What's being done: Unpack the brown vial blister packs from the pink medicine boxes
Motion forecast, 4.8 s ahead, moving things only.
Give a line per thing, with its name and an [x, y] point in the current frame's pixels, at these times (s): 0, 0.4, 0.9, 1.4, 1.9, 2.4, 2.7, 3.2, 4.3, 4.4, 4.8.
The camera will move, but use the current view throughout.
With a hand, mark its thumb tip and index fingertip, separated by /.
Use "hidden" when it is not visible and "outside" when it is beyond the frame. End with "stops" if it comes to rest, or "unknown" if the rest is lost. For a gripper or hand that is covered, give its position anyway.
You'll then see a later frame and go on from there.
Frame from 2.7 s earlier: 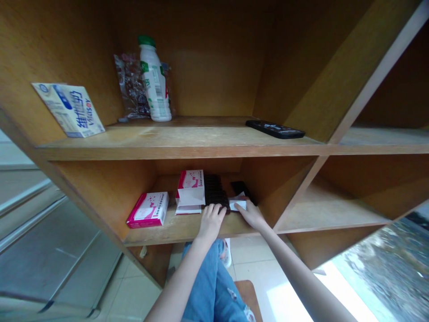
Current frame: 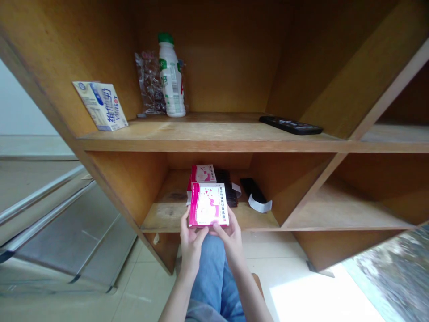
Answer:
pink and white medicine box: [208, 205] [219, 206] [215, 210] [218, 212] [219, 209] [216, 211] [214, 211] [212, 211] [207, 217] [205, 216] [194, 204]
left hand: [206, 223]/[190, 205] [213, 224]/[199, 206] [205, 224]/[195, 209] [210, 228]/[200, 209] [209, 226]/[198, 209] [208, 234]/[196, 210] [205, 236]/[193, 209] [204, 235]/[193, 209] [189, 221]/[191, 217] [189, 223]/[189, 217] [184, 217]/[174, 206]
right hand: [215, 221]/[223, 202] [225, 225]/[233, 207] [217, 230]/[228, 213] [222, 232]/[231, 214] [225, 226]/[231, 210] [222, 232]/[230, 207] [220, 240]/[229, 208] [216, 241]/[232, 208] [225, 253]/[224, 217] [224, 255]/[221, 218] [215, 234]/[217, 229]

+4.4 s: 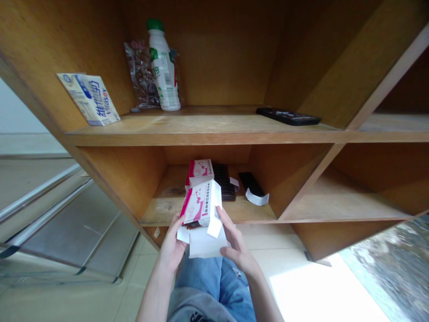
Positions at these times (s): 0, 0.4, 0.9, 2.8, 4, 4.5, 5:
pink and white medicine box: [202, 209] [190, 199] [198, 198] [195, 165] stops
brown vial blister pack: [192, 224] [192, 218] [205, 227] [211, 163] [221, 167] [228, 218] [224, 212]
folded white paper leaflet: hidden hidden hidden [225, 163] [237, 168] [246, 222] [239, 213]
left hand: [187, 216]/[187, 211] [180, 211]/[171, 201] [193, 221]/[176, 204] [189, 162]/[192, 164] [186, 174]/[180, 164] [219, 231]/[220, 210] [221, 223]/[217, 204]
right hand: [220, 247]/[218, 212] [212, 227]/[213, 222] [214, 221]/[206, 220] [222, 165]/[216, 169] [231, 171]/[227, 172] [238, 222]/[231, 223] [233, 212]/[229, 217]

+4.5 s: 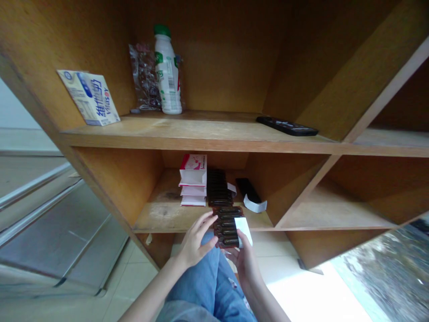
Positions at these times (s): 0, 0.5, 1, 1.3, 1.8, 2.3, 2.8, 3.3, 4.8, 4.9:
brown vial blister pack: [227, 226] [223, 219] [227, 214] [224, 211] stops
folded white paper leaflet: [243, 230] [236, 220] [246, 217] [253, 221] [248, 210] [245, 209] [244, 207] [235, 193] [241, 191] [241, 191]
left hand: [217, 239]/[218, 217] [218, 230]/[214, 210] [220, 223]/[215, 205] [220, 223]/[215, 206] [240, 231]/[240, 213] [235, 223]/[239, 217] [237, 227]/[237, 210] [190, 201]/[191, 204] [209, 210]/[207, 205] [212, 211]/[209, 204]
right hand: [236, 230]/[228, 230] [230, 219]/[226, 224] [241, 217]/[240, 226] [252, 218]/[252, 221] [248, 215]/[255, 206] [250, 210]/[256, 201] [245, 210]/[247, 200] [232, 192]/[231, 179] [235, 209]/[231, 215] [231, 207]/[229, 214]

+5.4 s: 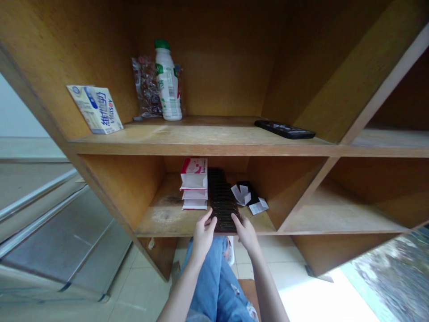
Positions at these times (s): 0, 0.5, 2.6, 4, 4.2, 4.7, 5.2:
brown vial blister pack: [225, 220] [217, 219] [235, 240] [215, 215] [212, 224] stops
left hand: [215, 216]/[213, 208] [203, 221]/[200, 213] [186, 242]/[181, 237] [198, 224]/[187, 228] [198, 228]/[184, 230] [201, 222]/[195, 207] [203, 218]/[202, 212]
right hand: [232, 213]/[230, 217] [230, 218]/[227, 214] [259, 235]/[258, 213] [230, 225]/[230, 210] [232, 227]/[229, 216] [230, 223]/[227, 211] [230, 219]/[225, 214]

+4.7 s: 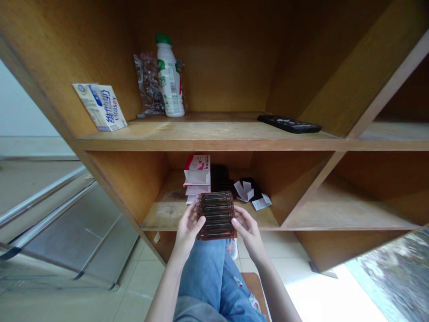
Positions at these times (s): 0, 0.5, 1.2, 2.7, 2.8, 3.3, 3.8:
brown vial blister pack: [217, 216] [216, 217] [212, 217] [205, 213] [205, 214] [208, 214] [209, 214]
folded white paper leaflet: [262, 201] [262, 201] [260, 209] [223, 226] [223, 224] [221, 221] [217, 220]
left hand: [204, 216]/[198, 202] [206, 213]/[205, 207] [203, 214]/[201, 209] [199, 213]/[192, 208] [199, 213]/[193, 209] [201, 216]/[191, 207] [201, 215]/[194, 205]
right hand: [233, 218]/[230, 206] [233, 214]/[228, 209] [259, 207]/[261, 204] [226, 233]/[224, 229] [226, 228]/[226, 223] [222, 225]/[221, 217] [219, 222]/[216, 216]

